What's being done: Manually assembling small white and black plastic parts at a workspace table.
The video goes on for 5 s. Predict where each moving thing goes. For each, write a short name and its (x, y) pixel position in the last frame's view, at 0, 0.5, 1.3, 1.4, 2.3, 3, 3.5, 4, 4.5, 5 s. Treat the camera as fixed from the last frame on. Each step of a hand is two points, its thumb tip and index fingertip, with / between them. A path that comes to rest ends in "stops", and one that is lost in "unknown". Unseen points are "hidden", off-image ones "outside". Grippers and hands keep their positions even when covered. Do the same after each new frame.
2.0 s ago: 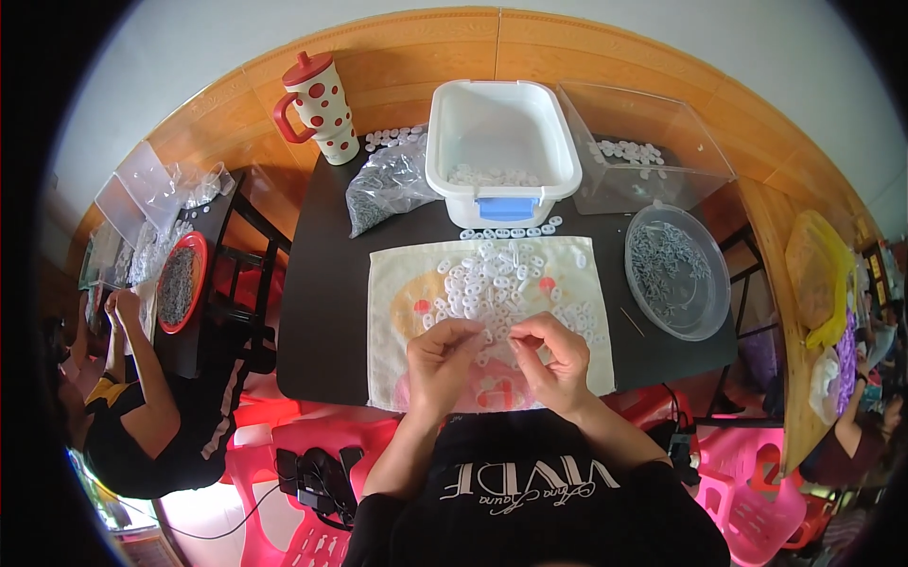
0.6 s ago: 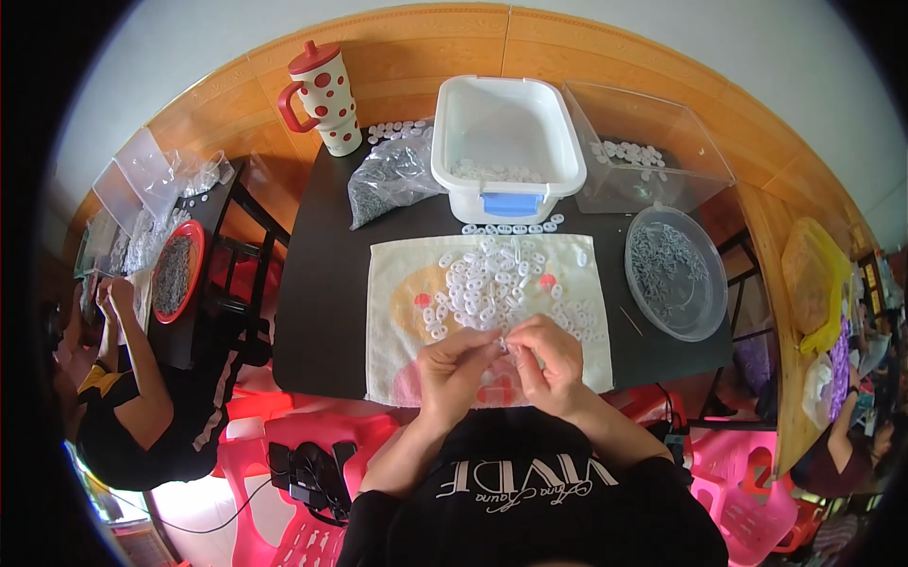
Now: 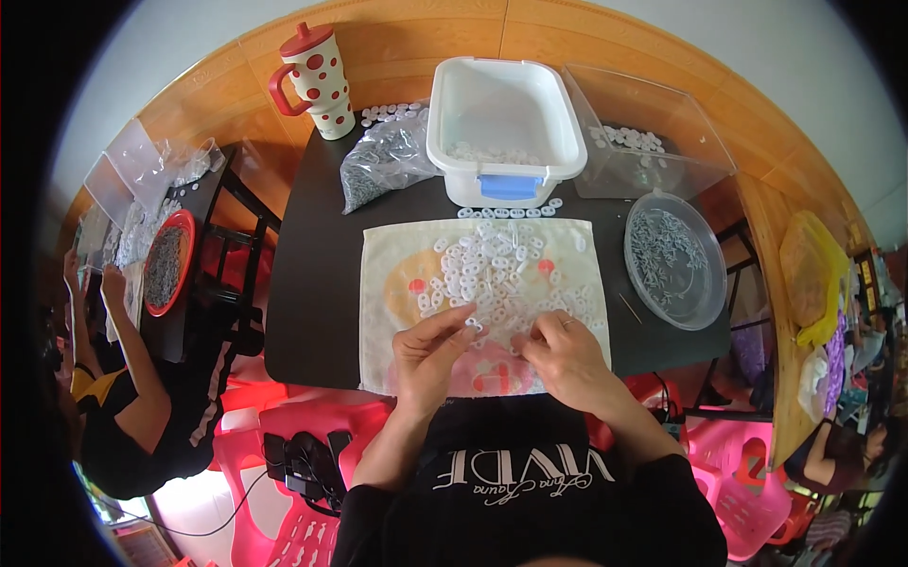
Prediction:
small translucent plastic insert: (474, 325) (492, 331) (503, 338) (508, 340) (535, 349) (530, 344) (528, 346) (531, 350) stops
white oval plastic shell: hidden hidden (539, 339) (543, 337) (545, 318) (535, 329) (531, 337) (533, 340) stops
left hand: (467, 333)/(469, 310) (486, 343)/(490, 320) (499, 349)/(500, 328) (504, 353)/(507, 331) (530, 360)/(534, 343) (528, 357)/(530, 322) (529, 359)/(533, 325) (527, 363)/(533, 328) stops
right hand: (537, 355)/(527, 346) (527, 370)/(521, 361) (544, 352)/(534, 329) (547, 350)/(539, 328) (549, 318)/(563, 321) (541, 328)/(549, 334) (538, 333)/(543, 337) (543, 339)/(543, 340) stops

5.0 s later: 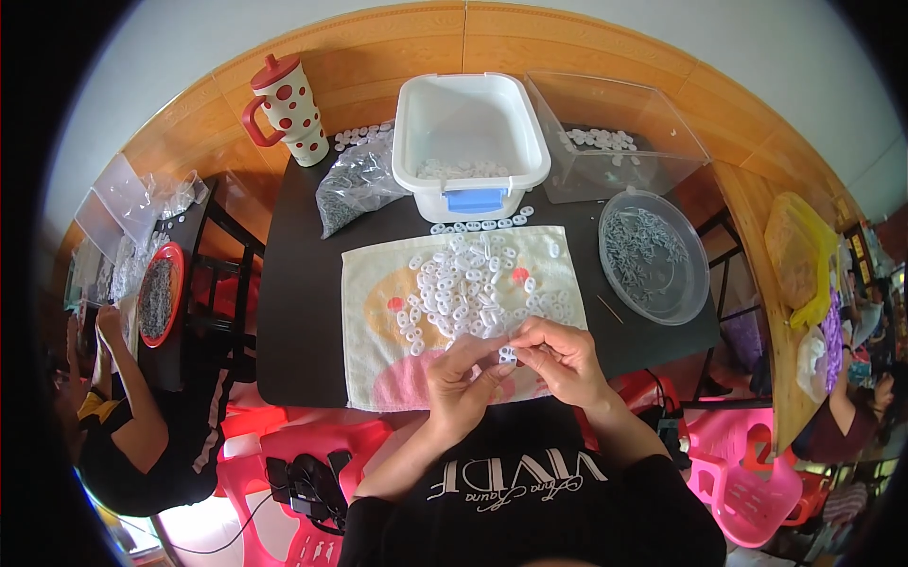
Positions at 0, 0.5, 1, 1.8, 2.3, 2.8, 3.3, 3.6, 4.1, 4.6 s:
white oval plastic shell: (506, 353) hidden hidden hidden hidden (507, 360) (499, 363) (608, 159) hidden hidden
left hand: (507, 371)/(504, 340) (493, 369)/(502, 351) (487, 374)/(498, 361) (485, 385)/(499, 364) (484, 386)/(497, 366) (502, 371)/(507, 345) (493, 374)/(494, 355) (500, 371)/(500, 349) (507, 387)/(511, 375) (501, 386)/(509, 373)
right hand: (517, 351)/(515, 349) (527, 364)/(511, 362) (520, 377)/(511, 370) (515, 395)/(515, 386) (513, 394)/(518, 388) (519, 354)/(515, 350) (509, 364)/(505, 363) (618, 180)/(617, 177) (494, 294)/(474, 280) (546, 319)/(531, 308)

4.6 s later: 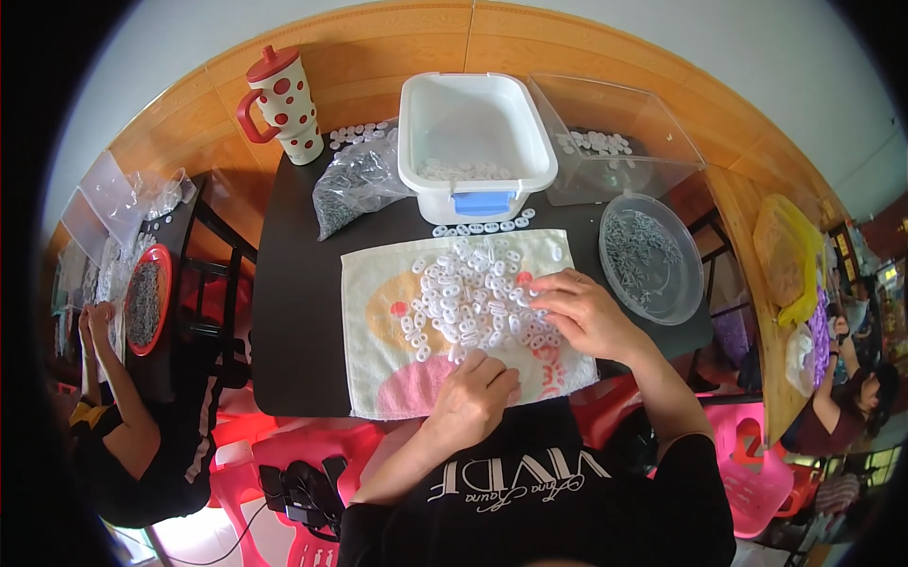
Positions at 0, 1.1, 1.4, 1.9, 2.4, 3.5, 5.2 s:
left hand: (507, 389)/(515, 377) (507, 382)/(511, 369) (500, 361)/(506, 350) (502, 361)/(508, 354) (503, 363)/(507, 349) (508, 368)/(510, 338) (503, 366)/(503, 345)
right hand: (550, 322)/(535, 311) (530, 340)/(526, 334) (527, 358)/(527, 349) (652, 277)/(649, 272) (636, 282)/(631, 275) (524, 355)/(524, 354) (541, 297)/(533, 291)

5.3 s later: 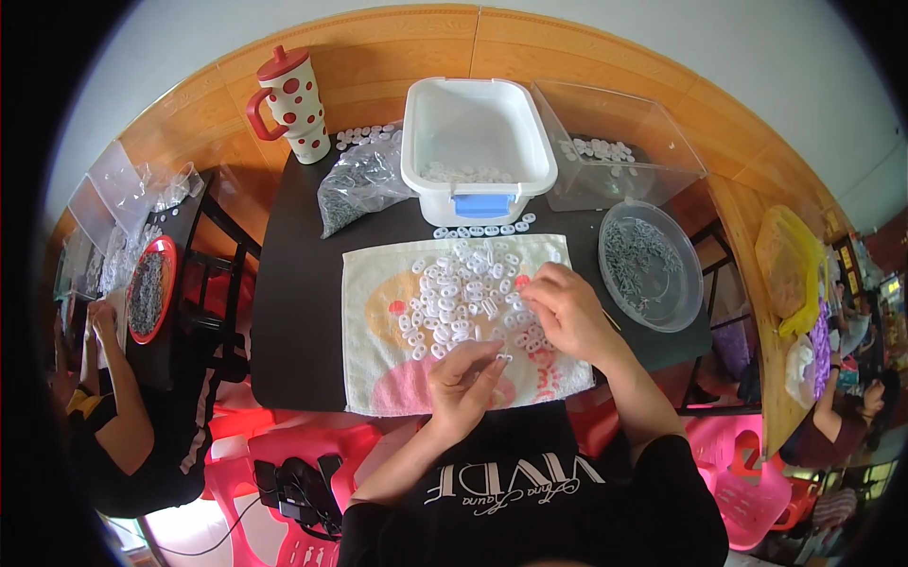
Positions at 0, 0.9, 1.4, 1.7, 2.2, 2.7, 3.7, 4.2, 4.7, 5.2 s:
white oval plastic shell: hidden (524, 325) (531, 317) (514, 331) (522, 329) (513, 338) (508, 352) (509, 354) hidden hidden
right hand: (537, 300)/(529, 294) (526, 332)/(520, 324) (534, 319)/(527, 309) (523, 330)/(515, 314) (528, 329)/(524, 323) (524, 336)/(520, 327) (520, 353)/(514, 347) (525, 352)/(520, 348) (526, 370)/(516, 360) (516, 388)/(511, 374)

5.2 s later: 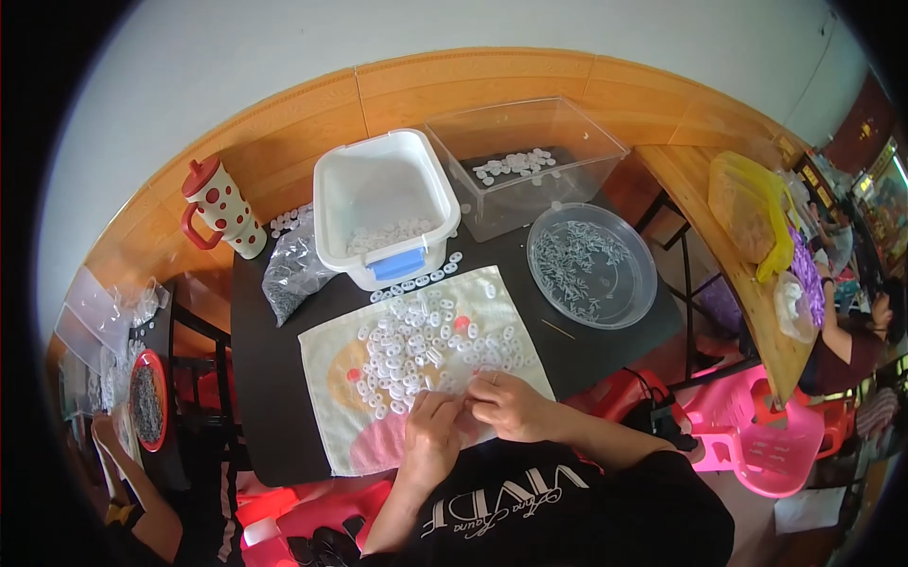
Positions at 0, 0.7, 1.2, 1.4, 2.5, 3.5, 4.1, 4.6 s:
right hand: (486, 421)/(476, 411) (487, 410)/(483, 407) (498, 254)/(489, 252) (485, 333)/(469, 330) (475, 399)/(472, 395) (617, 292)/(610, 292) (609, 285)/(609, 283) (608, 278)/(613, 277)

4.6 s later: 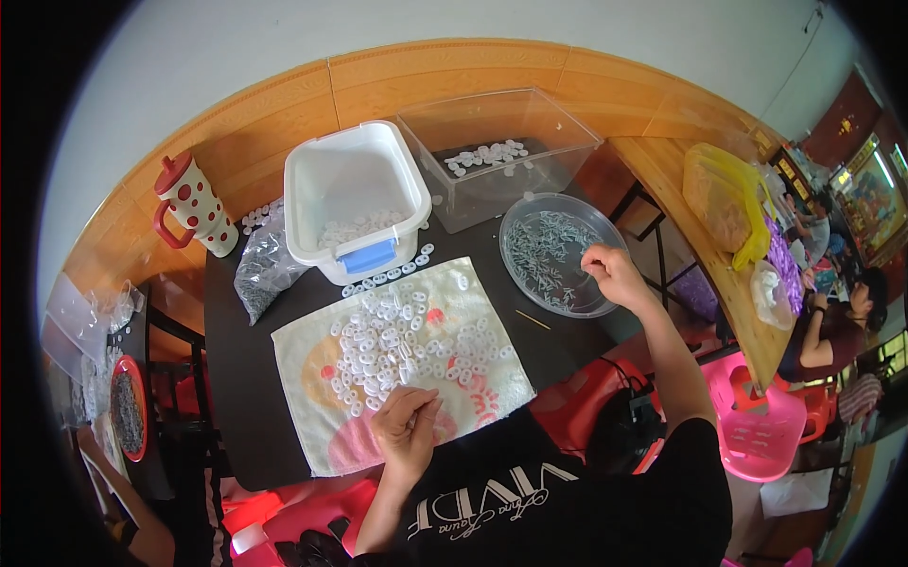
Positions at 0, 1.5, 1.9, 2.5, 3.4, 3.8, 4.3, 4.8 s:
left hand: (432, 402)/(433, 396) (435, 403)/(434, 398) (437, 401)/(437, 395) (437, 402)/(437, 397) (431, 397)/(435, 385) (433, 403)/(428, 378) (430, 403)/(422, 382) (430, 402)/(424, 385)
right hand: (583, 267)/(589, 266) (572, 261)/(568, 257) (560, 254)/(564, 261) (570, 245)/(573, 258) (457, 380)/(455, 376) (442, 389)/(443, 386) (433, 393)/(442, 389) (434, 389)/(419, 381)

